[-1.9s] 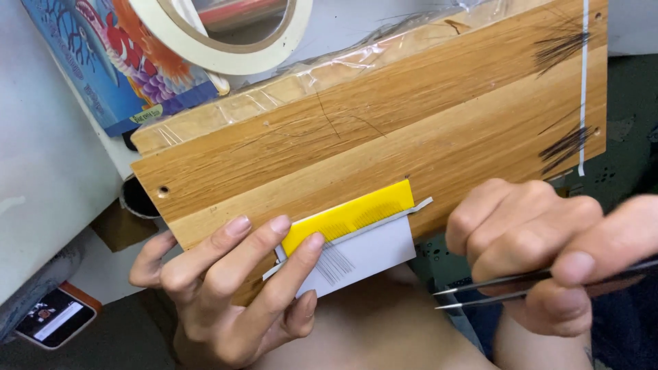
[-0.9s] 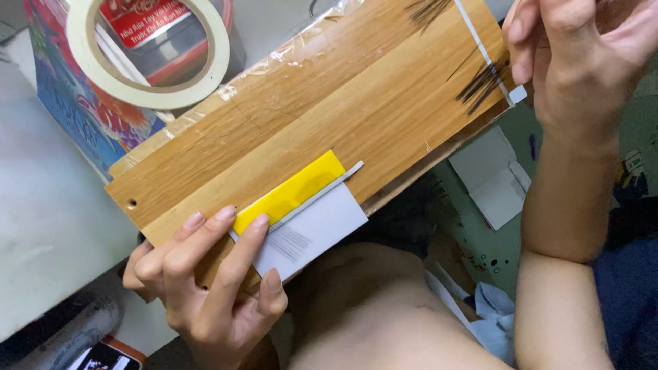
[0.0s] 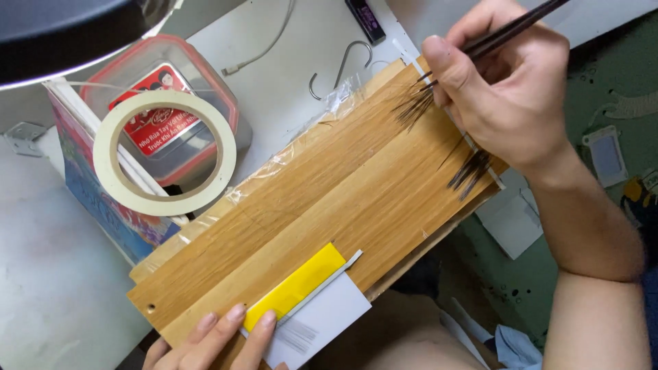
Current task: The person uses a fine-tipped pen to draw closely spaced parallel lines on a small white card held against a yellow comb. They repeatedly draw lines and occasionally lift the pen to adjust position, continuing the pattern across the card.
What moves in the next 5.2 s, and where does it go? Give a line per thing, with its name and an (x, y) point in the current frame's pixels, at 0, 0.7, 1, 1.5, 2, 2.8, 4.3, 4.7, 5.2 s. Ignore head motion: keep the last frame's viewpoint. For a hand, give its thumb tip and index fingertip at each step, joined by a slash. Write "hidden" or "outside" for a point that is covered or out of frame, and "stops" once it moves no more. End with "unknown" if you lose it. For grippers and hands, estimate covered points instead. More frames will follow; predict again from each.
black fine-tipped tweezers: (499, 38) (485, 49) (480, 51) (478, 54) (480, 55) (481, 96) (375, 156) (368, 149) (359, 152)
left hand: (280, 360)/(269, 319) (284, 366)/(270, 320) outside/(271, 321) (285, 369)/(271, 322) outside/(272, 322) (286, 367)/(271, 319) (261, 355)/(264, 311) stops
right hand: (425, 46)/(437, 61) (411, 60)/(435, 64) (411, 59)/(435, 69) (412, 60)/(435, 68) (411, 64)/(437, 70) (423, 107)/(439, 93) (333, 183)/(341, 188) (327, 173)/(337, 185) (322, 168)/(332, 178)

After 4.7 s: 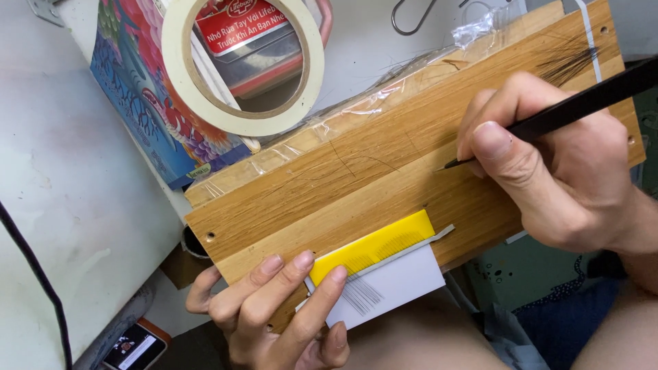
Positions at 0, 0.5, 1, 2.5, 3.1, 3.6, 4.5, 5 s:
black fine-tipped tweezers: (560, 115) (545, 117) (549, 121) (543, 121) (534, 112) (525, 113) (478, 279) (446, 290)
left hand: (339, 327)/(340, 276) (338, 326)/(340, 276) (336, 326)/(341, 276) (333, 325)/(338, 275) (331, 325)/(338, 274) (330, 326)/(338, 274) (318, 316)/(327, 264) (318, 320)/(319, 264)
right hand: (484, 134)/(472, 152) (481, 127)/(470, 141) (495, 132)/(481, 149) (493, 130)/(483, 151) (478, 120)/(473, 145) (465, 122)/(462, 140) (449, 286)/(445, 283) (394, 295)/(421, 306)

